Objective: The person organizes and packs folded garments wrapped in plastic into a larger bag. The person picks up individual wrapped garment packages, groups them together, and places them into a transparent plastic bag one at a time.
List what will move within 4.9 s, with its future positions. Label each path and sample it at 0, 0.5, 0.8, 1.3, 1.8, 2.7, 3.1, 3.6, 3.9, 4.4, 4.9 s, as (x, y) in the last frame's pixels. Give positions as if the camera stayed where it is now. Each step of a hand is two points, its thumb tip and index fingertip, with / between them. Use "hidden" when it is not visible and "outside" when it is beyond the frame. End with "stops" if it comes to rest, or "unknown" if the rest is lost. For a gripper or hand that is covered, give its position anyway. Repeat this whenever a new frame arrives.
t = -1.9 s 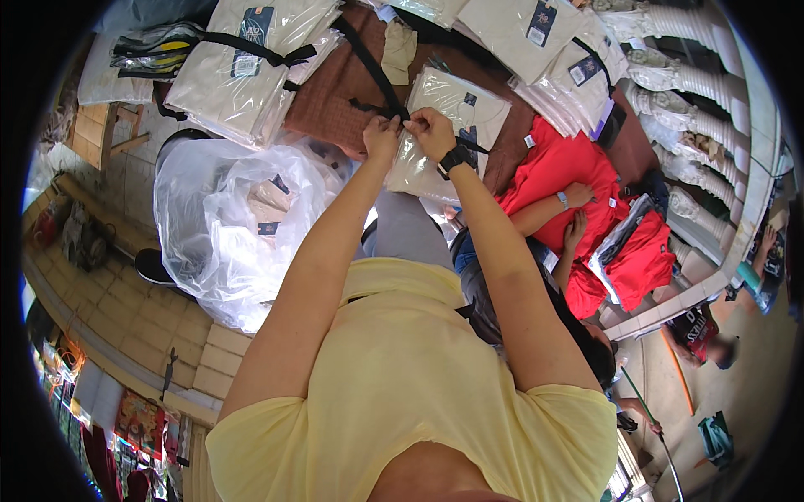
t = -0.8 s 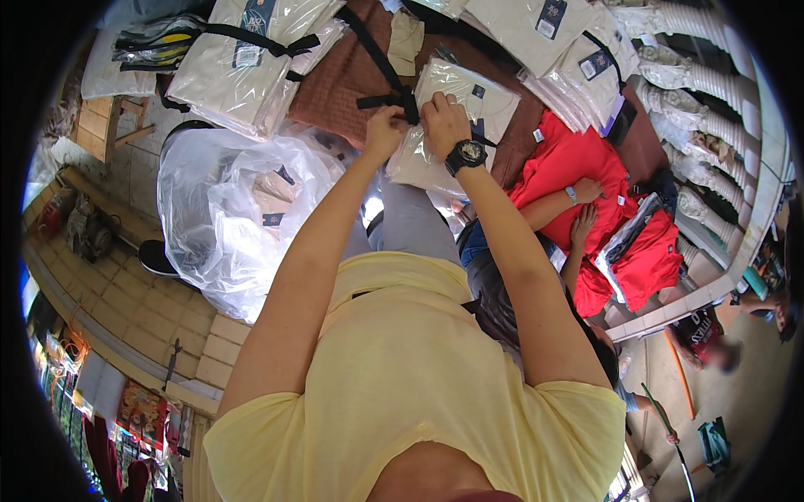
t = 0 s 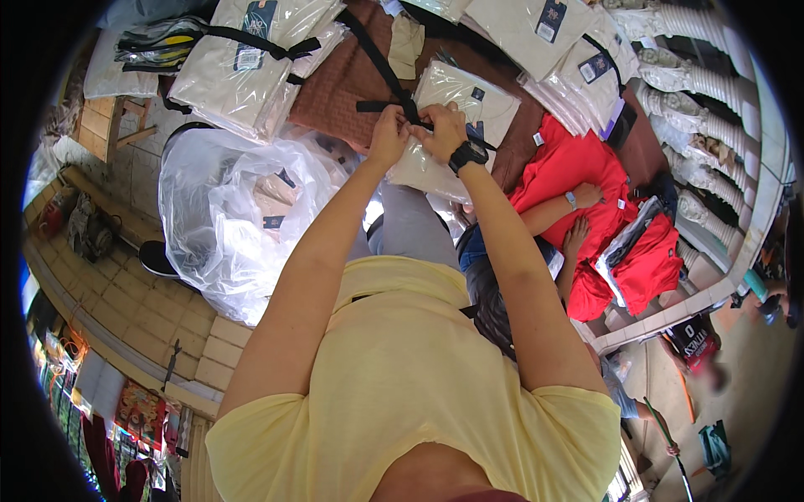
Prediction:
left hand: (408, 124)/(405, 117) (409, 121)/(405, 113) (410, 119)/(407, 115) (409, 110)/(405, 110) (403, 109)/(401, 107) (405, 116)/(403, 107) (404, 111)/(402, 107) (401, 111)/(400, 106) (409, 110)/(402, 109) (402, 110)/(399, 109) (398, 108)/(396, 103)
right hand: (421, 125)/(422, 116) (423, 114)/(427, 111) (422, 113)/(429, 110) (419, 103)/(424, 106) (418, 98)/(421, 103) (417, 121)/(418, 112) (421, 110)/(426, 107) (424, 106)/(431, 106) (420, 105)/(426, 104) (430, 105)/(431, 101) (436, 98)/(441, 98)

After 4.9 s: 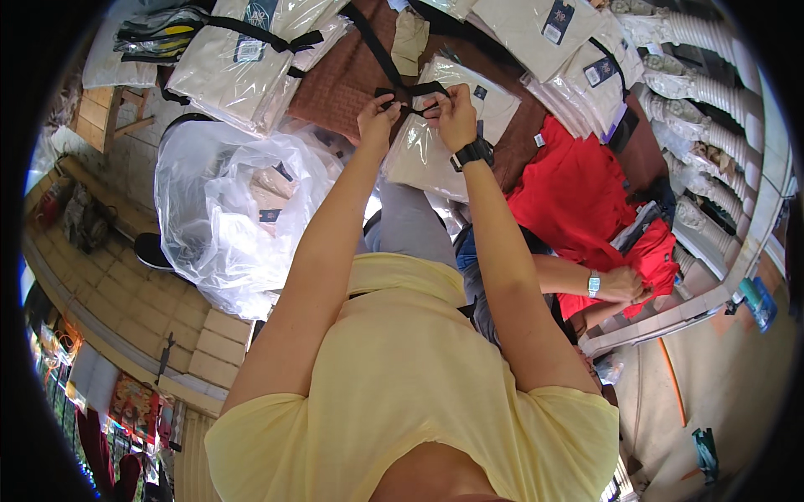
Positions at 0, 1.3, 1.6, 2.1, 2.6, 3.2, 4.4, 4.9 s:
left hand: (399, 104)/(397, 99) (402, 116)/(393, 112) (401, 112)/(392, 111) (394, 111)/(392, 109) (407, 107)/(405, 98) (410, 115)/(410, 107) (387, 118)/(388, 112) (376, 113)/(381, 107)
right hand: (438, 95)/(444, 96) (413, 112)/(416, 107) (414, 112)/(422, 107) (413, 111)/(417, 106) (413, 111)/(413, 107) (421, 116)/(427, 105) (422, 120)/(426, 117) (434, 81)/(442, 76)

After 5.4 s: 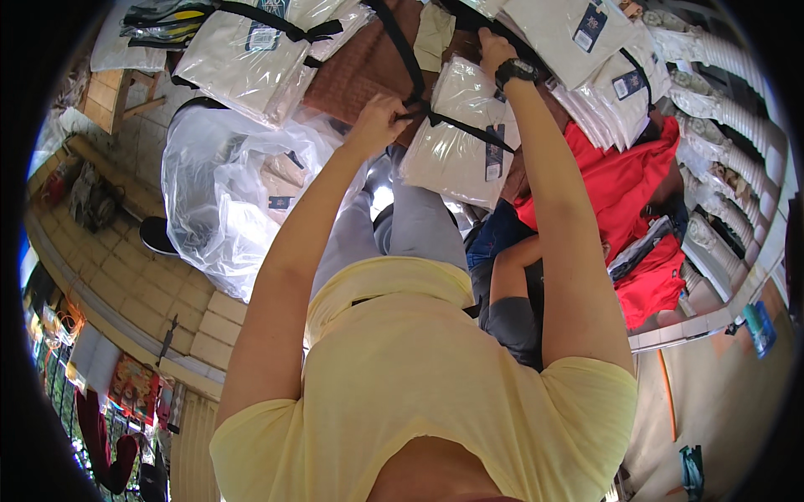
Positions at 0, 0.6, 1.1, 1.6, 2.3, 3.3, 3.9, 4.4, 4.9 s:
long black fabric strip: (403, 48) (404, 50) (405, 51) (405, 52) (405, 52) (405, 51) (404, 51) (406, 49) (390, 28)
small green thread snips: (482, 43) (414, 127) (409, 125) (403, 125) (405, 132) (405, 118) (408, 117) (408, 114) (496, 48)
left hand: (407, 116)/(404, 109) (397, 113)/(400, 109) (399, 103)/(389, 98) (395, 107)/(389, 106) (399, 111)/(397, 105) (406, 107)/(401, 113) (399, 105)/(394, 105) (400, 107)/(396, 106) (394, 64)/(380, 38)
right hand: (483, 50)/(485, 38) (408, 123)/(400, 130) (413, 115)/(399, 126) (400, 111)/(408, 115) (413, 118)/(392, 131) (411, 100)/(402, 118) (415, 105)/(401, 123) (406, 101)/(399, 122) (489, 56)/(495, 40)

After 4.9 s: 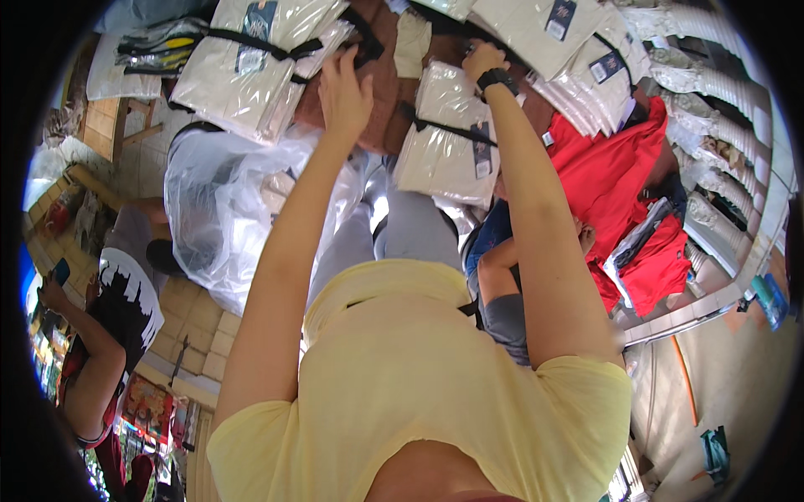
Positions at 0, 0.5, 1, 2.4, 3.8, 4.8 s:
tied bundle of wrapped cream shirts: (452, 133) (458, 134) (456, 151) (444, 171) (219, 25) (221, 33)
left hand: (372, 76)/(356, 54) (436, 141)/(406, 124) (435, 168)/(401, 134) (419, 202)/(402, 161) (183, 65)/(163, 98) (351, 261)/(340, 250)
right hand: (465, 57)/(469, 42) (486, 131)/(507, 134) (466, 159)/(471, 147) (469, 175)/(468, 156) (268, 14)/(314, 5) (292, 196)/(293, 191)

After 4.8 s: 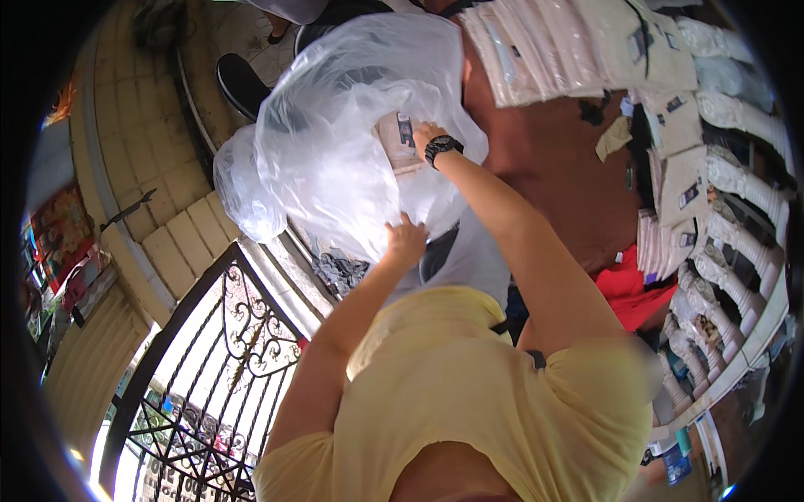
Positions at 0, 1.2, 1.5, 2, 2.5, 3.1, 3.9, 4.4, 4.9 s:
plastic-wrapped cream shirt: (402, 138) (384, 149) (410, 171) (593, 209) (585, 217) (592, 227) (594, 224) (573, 219) (588, 179)
left hand: (425, 243)/(418, 226) (423, 237)/(415, 211) (389, 186)/(354, 145) (558, 220)/(556, 178) (575, 284)/(602, 260) (578, 220)/(573, 201) (584, 215)/(577, 195) (566, 212)/(564, 190) (578, 167)/(577, 140)
right hand: (424, 144)/(423, 142) (387, 156)/(386, 145) (476, 193)/(467, 169) (654, 216)/(643, 202) (626, 256)/(610, 219) (626, 265)/(612, 234) (626, 260)/(611, 231) (579, 246)/(580, 236) (595, 208)/(595, 199)

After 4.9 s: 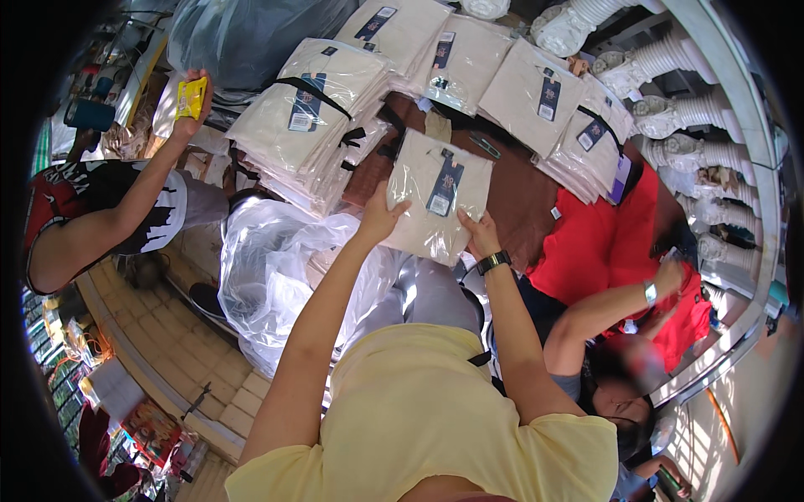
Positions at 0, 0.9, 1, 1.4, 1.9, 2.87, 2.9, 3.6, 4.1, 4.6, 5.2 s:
plastic-wrapped cream shirt: (437, 196) (416, 171) stops
plastic-wrapped cream shirt: (327, 264) (327, 264) (327, 264) (327, 264) (341, 272) (270, 293) (271, 296) (472, 236) (492, 202) (485, 199) (485, 199)
left hand: (408, 203)/(395, 183) (349, 312)/(324, 304) (343, 316)/(320, 312) (346, 321)/(326, 312) (342, 314)/(321, 304) (287, 317)/(282, 308) (286, 318)/(283, 308) (448, 239)/(455, 230) (462, 194)/(449, 170) (460, 124)/(451, 110) (467, 119)/(457, 105)
right hand: (460, 212)/(463, 201) (335, 268)/(331, 268) (342, 268)/(340, 268) (360, 254)/(352, 242) (364, 274)/(373, 271) (300, 323)/(303, 318) (301, 329)/(301, 323) (500, 248)/(505, 235) (504, 228)/(521, 222) (507, 171)/(515, 170) (526, 139)/(523, 139)

